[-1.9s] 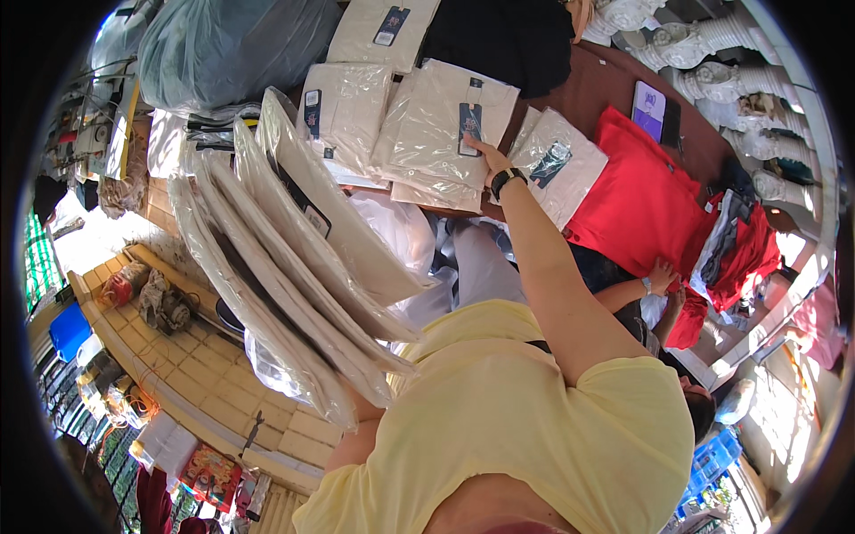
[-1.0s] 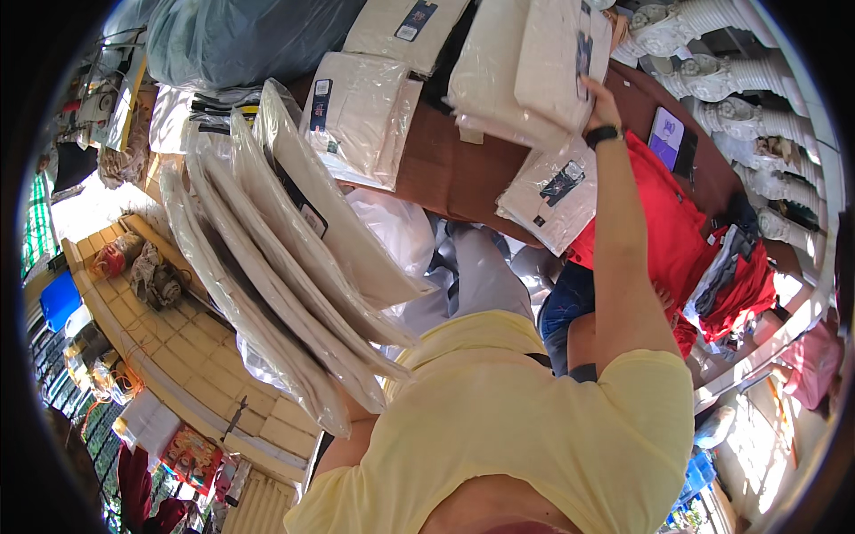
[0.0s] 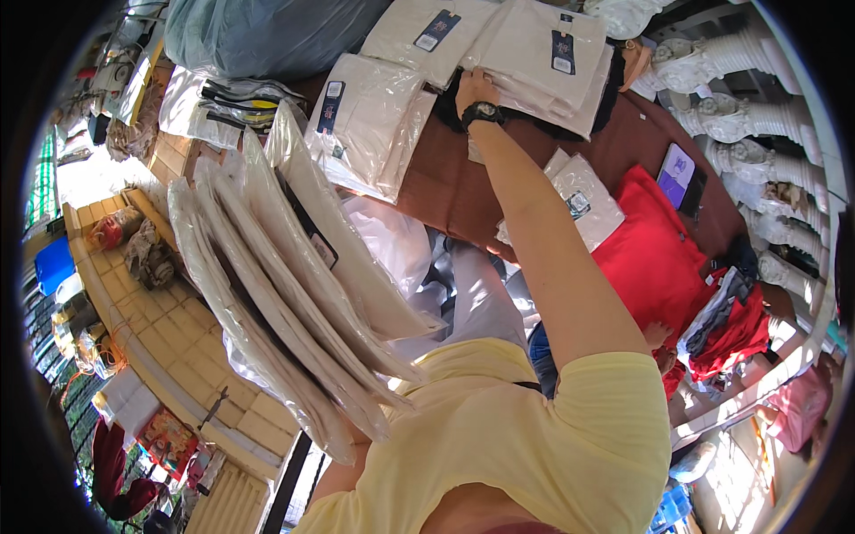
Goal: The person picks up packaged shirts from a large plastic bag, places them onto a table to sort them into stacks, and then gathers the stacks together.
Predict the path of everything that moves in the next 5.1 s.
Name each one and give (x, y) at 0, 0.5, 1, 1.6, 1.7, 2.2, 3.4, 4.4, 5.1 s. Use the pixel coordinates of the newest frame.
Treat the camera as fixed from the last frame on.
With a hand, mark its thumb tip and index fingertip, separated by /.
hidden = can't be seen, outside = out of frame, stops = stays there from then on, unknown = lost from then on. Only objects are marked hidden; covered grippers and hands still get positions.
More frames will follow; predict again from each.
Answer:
stack of packaged beige shirts: (294, 278) (338, 273) (338, 266) (338, 271) (342, 267) (341, 277) (327, 268) (398, 214) (458, 189)
black fabric strip: hidden (513, 70) (655, 188) (638, 110) (577, 175) (550, 146) (514, 167) (573, 142) hidden
left hand: (322, 382)/(342, 359) (291, 329)/(316, 297) (277, 309)/(308, 270) (275, 314)/(305, 277) (278, 307)/(310, 272) (289, 345)/(312, 315) (318, 406)/(335, 378) (328, 252)/(360, 228) (418, 195)/(425, 193)
right hand: (461, 83)/(465, 79) outside (777, 123)/(773, 59) (723, 138)/(674, 144) (674, 160)/(671, 169) (488, 127)/(497, 121) (528, 113)/(534, 111) (602, 169)/(604, 147) (522, 188)/(497, 183)

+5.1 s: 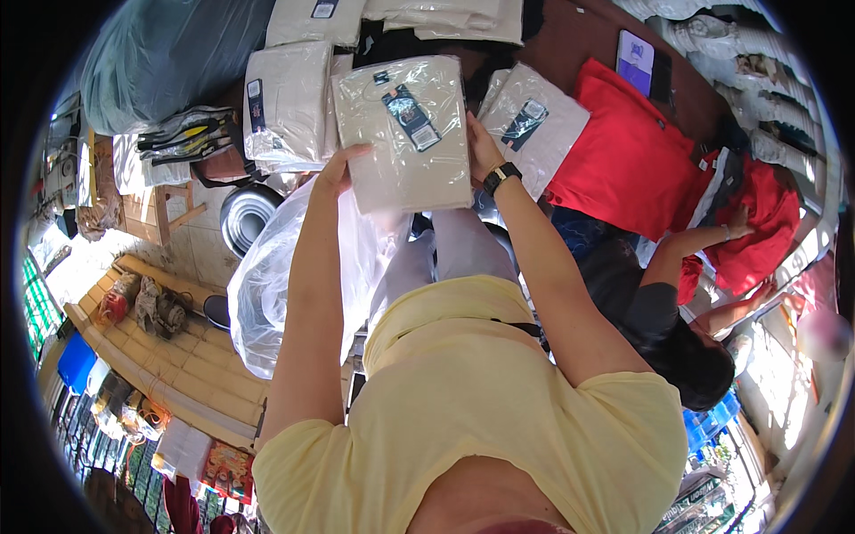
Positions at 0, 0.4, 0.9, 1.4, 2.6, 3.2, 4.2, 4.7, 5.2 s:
stack of packaged beige shirts: (403, 133) (409, 159) (424, 157) (429, 154) (419, 131) (418, 122) (410, 107) (417, 106) (423, 105)
left hand: (365, 153)/(373, 149) (357, 173)/(378, 159) (376, 169)/(387, 147) (379, 171)/(386, 145) (396, 189)/(358, 193) (428, 171)/(432, 167) (409, 150)/(375, 167) (366, 127)/(362, 136) (346, 116)/(356, 114)
right hand: (467, 112)/(441, 115) (438, 126)/(427, 124) (445, 125)/(435, 126) (451, 117)/(446, 120) (452, 166)/(465, 139) (460, 153)/(459, 125) (458, 125)/(450, 106) stops

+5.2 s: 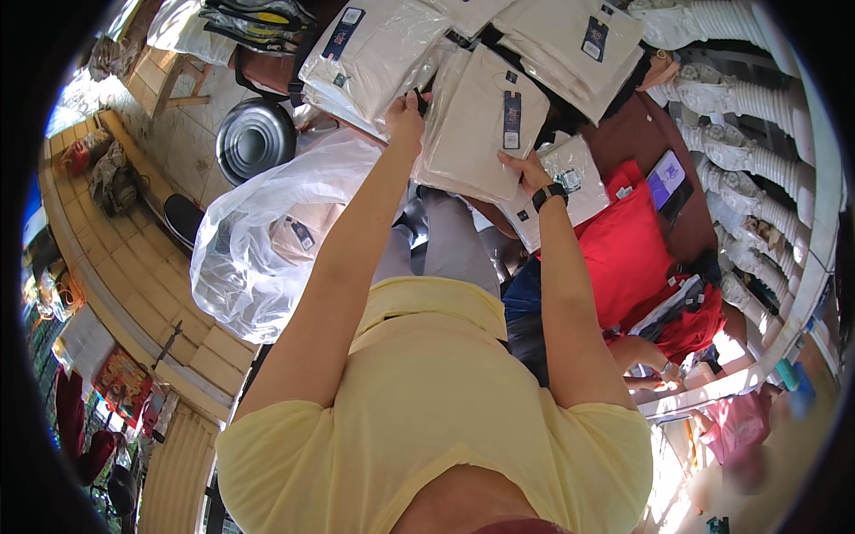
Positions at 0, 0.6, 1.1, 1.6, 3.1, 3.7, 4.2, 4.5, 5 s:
stack of packaged beige shirts: (484, 123) (474, 118) (471, 129) (467, 131) (493, 144) (482, 125) (482, 142) (479, 144) (486, 140)
black fabric strip: (422, 100) (448, 102) (443, 126) (439, 135) (567, 145) (493, 167) (440, 185) (416, 194) hidden
left hand: (413, 93)/(421, 96) (505, 110)/(498, 111) (481, 192)/(500, 146) (461, 185)/(487, 163) (453, 159)/(453, 124) (485, 185)/(480, 169) (485, 191)/(471, 171) (458, 190)/(450, 172) (470, 167)/(472, 160)
right hand: (499, 155)/(504, 139) (494, 156)/(507, 139) (504, 155)/(521, 137) (499, 162)/(518, 143) (527, 144)/(523, 127) (535, 158)/(530, 126) (508, 135)/(509, 101) (507, 131)/(510, 100) (515, 125)/(509, 104)

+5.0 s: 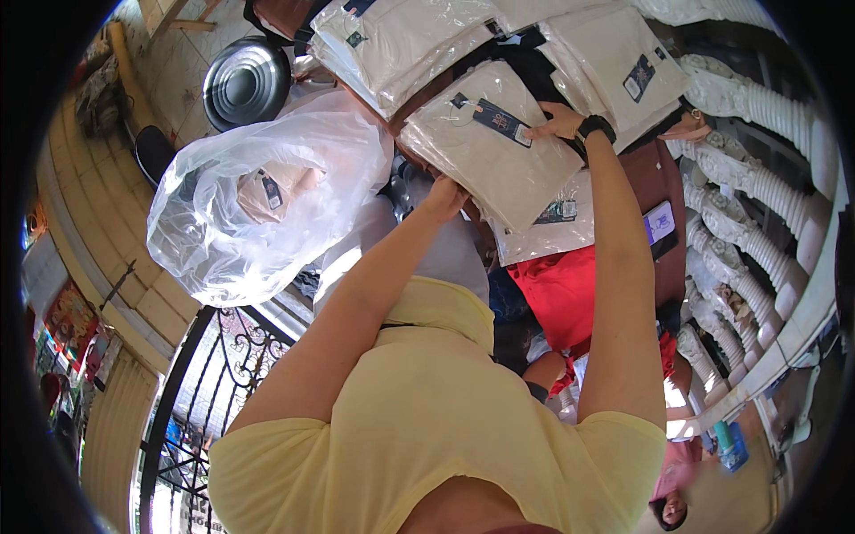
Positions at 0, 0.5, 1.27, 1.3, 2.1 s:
stack of packaged beige shirts: (492, 143) (507, 144) (534, 156) (530, 152) (482, 143)
left hand: (467, 166)/(470, 158) (495, 159)/(494, 143) (480, 124)/(497, 111) (467, 120)/(490, 107) (416, 203)/(417, 189)
right hand: (527, 138)/(526, 113) (545, 136)/(540, 117) (569, 155)/(569, 150) (566, 154)/(566, 150) (520, 136)/(521, 118)

